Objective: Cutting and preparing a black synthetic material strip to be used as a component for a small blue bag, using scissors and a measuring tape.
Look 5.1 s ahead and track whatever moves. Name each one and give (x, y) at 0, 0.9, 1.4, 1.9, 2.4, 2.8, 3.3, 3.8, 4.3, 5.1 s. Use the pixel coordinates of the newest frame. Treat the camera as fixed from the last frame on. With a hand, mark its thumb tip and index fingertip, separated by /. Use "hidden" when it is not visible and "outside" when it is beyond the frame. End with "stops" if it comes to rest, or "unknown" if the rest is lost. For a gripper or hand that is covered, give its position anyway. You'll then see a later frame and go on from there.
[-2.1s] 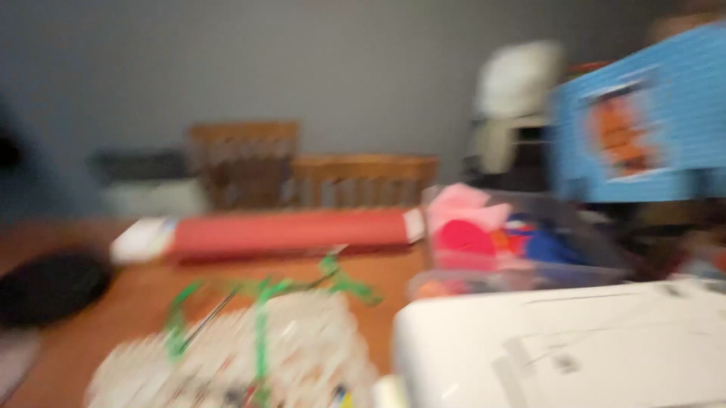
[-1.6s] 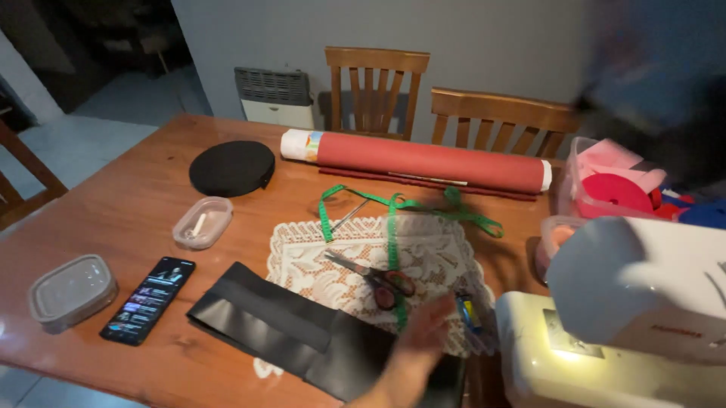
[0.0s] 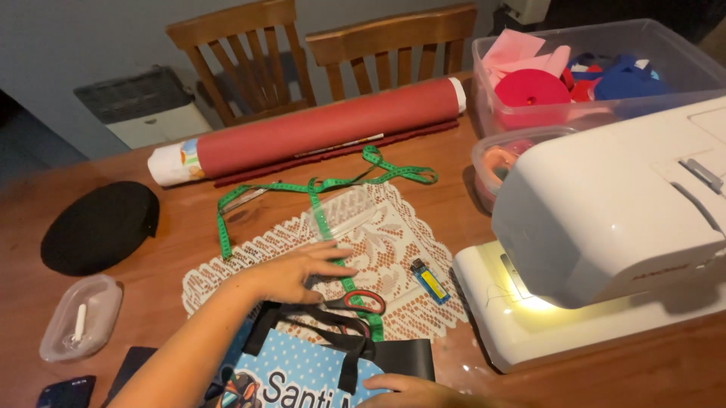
blue polka-dot bag panel printed Santi M.: (289, 380) (300, 378) (304, 389) (283, 406) outside outside outside outside (271, 402) (271, 400)
red and black scissors: (340, 303) (291, 214) (285, 216) stops
blue and yellow lighter: (430, 281) (430, 281) (436, 294) (211, 230) (194, 248) stops
small clear pin container: (81, 317) (81, 317) (81, 317) (81, 317) (84, 308) (85, 302) (206, 303) stops
small white seam ripper: (81, 323) (81, 323) (81, 323) (81, 323) (81, 323) (81, 323) (81, 323) (81, 323) (219, 287) (192, 268)
left hand: (315, 297)/(353, 272) (289, 228)/(275, 216) (417, 291)/(438, 275) (206, 236)/(207, 233) (133, 307)/(43, 291) (123, 311)/(60, 311) (197, 307)/(175, 258) (204, 302)/(208, 300) (213, 298)/(211, 298) (187, 305)/(188, 284)

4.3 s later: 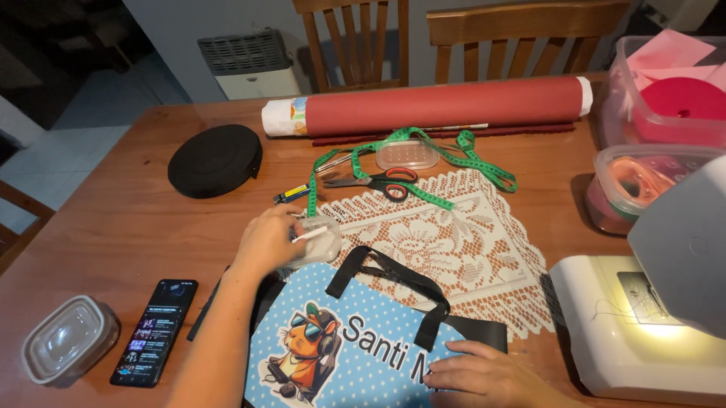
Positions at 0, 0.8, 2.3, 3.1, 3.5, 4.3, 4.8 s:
small white seam ripper: (310, 233) (290, 211) stops
left hand: (300, 243)/(298, 242) (279, 242)/(281, 225) (272, 164)/(270, 169) unknown
right hand: (456, 401)/(429, 392) (442, 399)/(429, 380) (438, 407)/(426, 385) outside/(433, 404) outside/(433, 402) outside/(432, 392) (449, 407)/(430, 388)

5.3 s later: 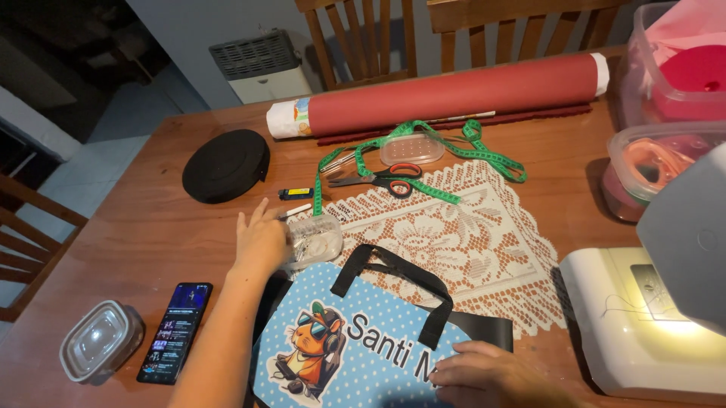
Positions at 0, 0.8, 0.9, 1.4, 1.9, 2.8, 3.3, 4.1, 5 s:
blue polka-dot bag panel printed Santi M.: (348, 343) (349, 344) (349, 344) (353, 352) (359, 367) (436, 291) (519, 264) (502, 252) (500, 252)
blue polka-dot bag panel with scooter capybara: hidden hidden hidden hidden hidden (374, 396) (255, 339) (223, 174) (220, 218)
black synthetic strip with zipper: (485, 330) (485, 330) (485, 330) (485, 330) (485, 330) (485, 330) (485, 330) (485, 330) (358, 336)
left hand: (284, 247)/(292, 250) (291, 256)/(294, 256) (289, 254)/(294, 257) (285, 242)/(287, 232) (290, 321)/(282, 298) (289, 348)/(269, 332) (176, 339)/(169, 322) (194, 198)/(190, 175) (236, 323)/(203, 311)
right hand: (452, 402)/(435, 381) (446, 400)/(434, 383) (447, 400)/(434, 384) (449, 371)/(449, 348) (449, 361)/(452, 317) (579, 292)/(584, 282) (642, 287)/(656, 274) (624, 288)/(642, 277) (619, 278)/(640, 272)

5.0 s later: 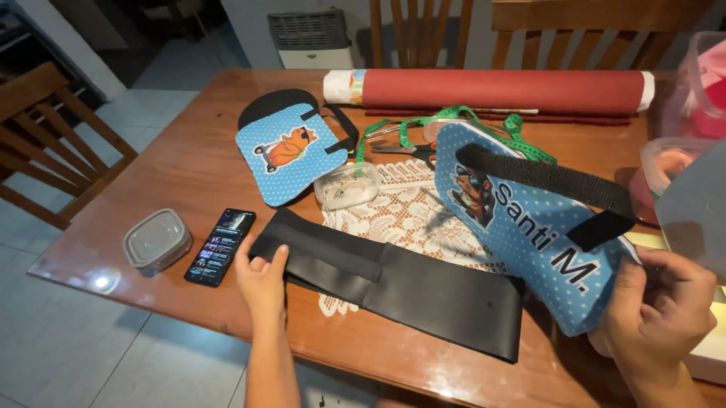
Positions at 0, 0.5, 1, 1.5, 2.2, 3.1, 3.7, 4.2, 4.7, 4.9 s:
blue polka-dot bag panel printed Santi M.: (528, 227) (551, 246) (443, 285) (476, 306) stops
black synthetic strip with zipper: (383, 281) (329, 271) (313, 297) (321, 296) (365, 264) (405, 283) (412, 271) (408, 277) (412, 279) (415, 281)
red and black scissors: (414, 151) (414, 151) (414, 151) (414, 151) (414, 151) (414, 151) (425, 155) (441, 118) (489, 289) (487, 293)
left hand: (281, 247)/(252, 234) (254, 241)/(241, 201) (281, 305)/(269, 199) (290, 345)/(298, 194) (323, 298)/(353, 279) (397, 302)/(409, 284) (401, 296)/(398, 297) (396, 288)/(387, 288) (388, 279)/(392, 280) (389, 277)/(391, 278)
right hand: (634, 258)/(655, 254) (648, 266)/(674, 253) (480, 373)/(483, 343) (390, 256)/(378, 253) (466, 188)/(449, 169) (453, 169)/(450, 168) (432, 166)/(447, 151) (457, 142)/(460, 133) (541, 329)/(562, 299) (531, 321)/(552, 302)

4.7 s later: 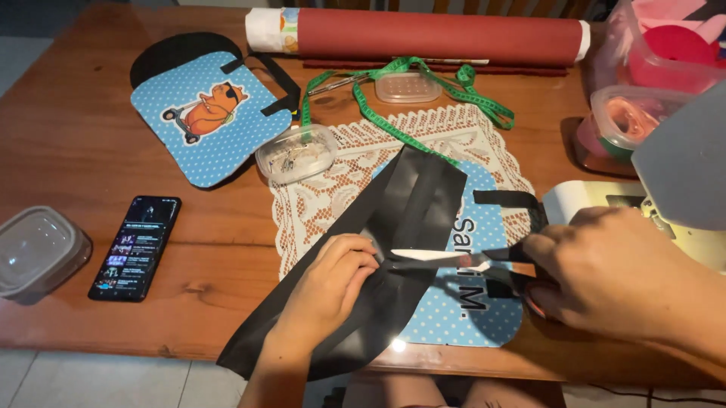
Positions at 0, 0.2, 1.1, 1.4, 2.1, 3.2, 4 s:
black synthetic strip with zipper: (380, 255) (383, 257) (374, 261) (356, 270) (356, 270) (363, 255) (369, 249)
red and black scissors: (476, 262) (473, 266) (439, 261) (420, 85) (428, 126) (432, 119) (432, 119)
left hand: (369, 267)/(372, 268) (369, 265)/(371, 265) (362, 263)/(368, 263) (160, 340)/(183, 304) unknown
right hand: (528, 294)/(546, 261) (515, 286)/(533, 265) (496, 250)/(504, 261) (453, 101)/(464, 92) (442, 123)/(447, 119) (276, 161)/(270, 159) (279, 163)/(282, 161)

